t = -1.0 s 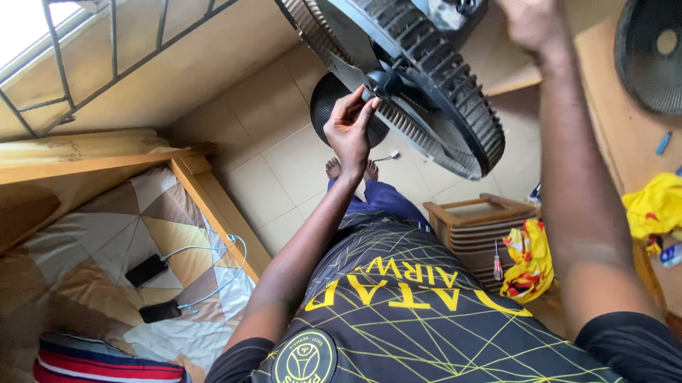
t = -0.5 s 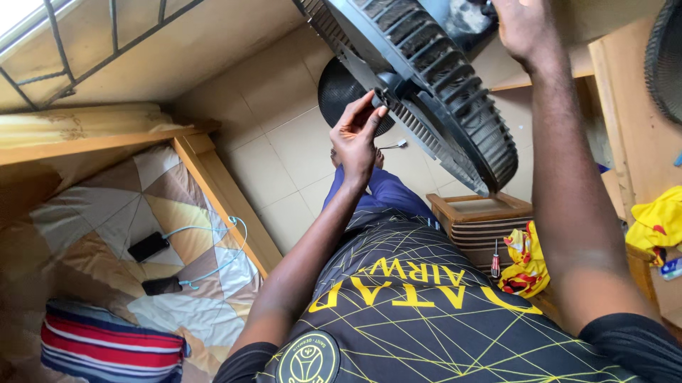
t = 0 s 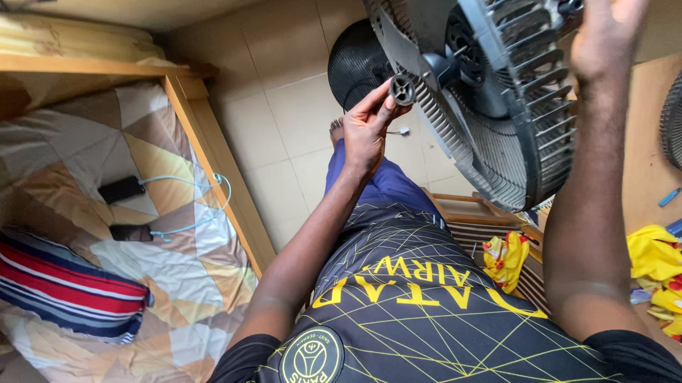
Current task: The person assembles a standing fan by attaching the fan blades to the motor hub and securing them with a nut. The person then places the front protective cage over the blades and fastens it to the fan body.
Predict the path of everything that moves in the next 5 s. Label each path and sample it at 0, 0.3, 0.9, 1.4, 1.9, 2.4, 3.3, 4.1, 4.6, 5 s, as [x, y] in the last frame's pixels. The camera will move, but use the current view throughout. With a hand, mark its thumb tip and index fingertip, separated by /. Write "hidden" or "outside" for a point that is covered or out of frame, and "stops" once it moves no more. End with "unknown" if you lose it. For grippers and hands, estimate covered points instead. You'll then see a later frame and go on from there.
small black blade nut: [403, 88] [402, 89] [390, 87] [386, 85] [387, 86] [384, 89] [386, 89] [385, 93] [389, 88] [389, 88]
grey fan blade assembly: [428, 70] [428, 70] [400, 70] [398, 69] [403, 71] [396, 74] stops
black standing fan with rear cage: [492, 80] [458, 88] stops
left hand: [391, 100]/[392, 78] [394, 98]/[392, 77] [388, 95]/[386, 74] [382, 92]/[383, 77] [385, 92]/[385, 79] [386, 102]/[379, 79] [380, 100]/[376, 86] [384, 106]/[376, 95] [379, 88]/[379, 87] [384, 90]/[385, 88]
right hand: outside [485, 174]/[478, 143] [419, 93]/[431, 46] [423, 90]/[429, 78] [420, 93]/[426, 66] [420, 94]/[421, 96] [402, 92]/[421, 65] stops

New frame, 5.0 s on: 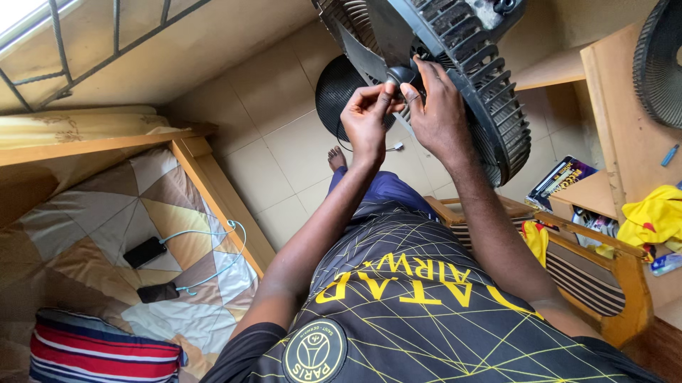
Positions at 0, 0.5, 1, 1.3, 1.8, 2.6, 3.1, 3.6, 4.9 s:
small black blade nut: [391, 84] [391, 84] [394, 80] [395, 83] [395, 81] [399, 85] [398, 84] [403, 84] [407, 86]
grey fan blade assembly: [397, 66] [399, 66] [401, 64] [402, 65] [403, 64] [407, 68] [408, 67] [410, 69] [414, 70]
left hand: [388, 87]/[387, 86] [385, 89]/[391, 92] [389, 88]/[382, 76] [396, 93]/[391, 89] [393, 87]/[393, 90] [402, 95]/[391, 87] [395, 92]/[394, 90] [396, 103]/[392, 85] [379, 65]/[368, 45]
right hand: [405, 85]/[418, 57] [406, 84]/[420, 57] [407, 83]/[421, 55] [409, 83]/[423, 55] [410, 83]/[424, 55] [414, 84]/[427, 57] [417, 85]/[431, 58] [418, 86]/[431, 60] [418, 93]/[439, 60]

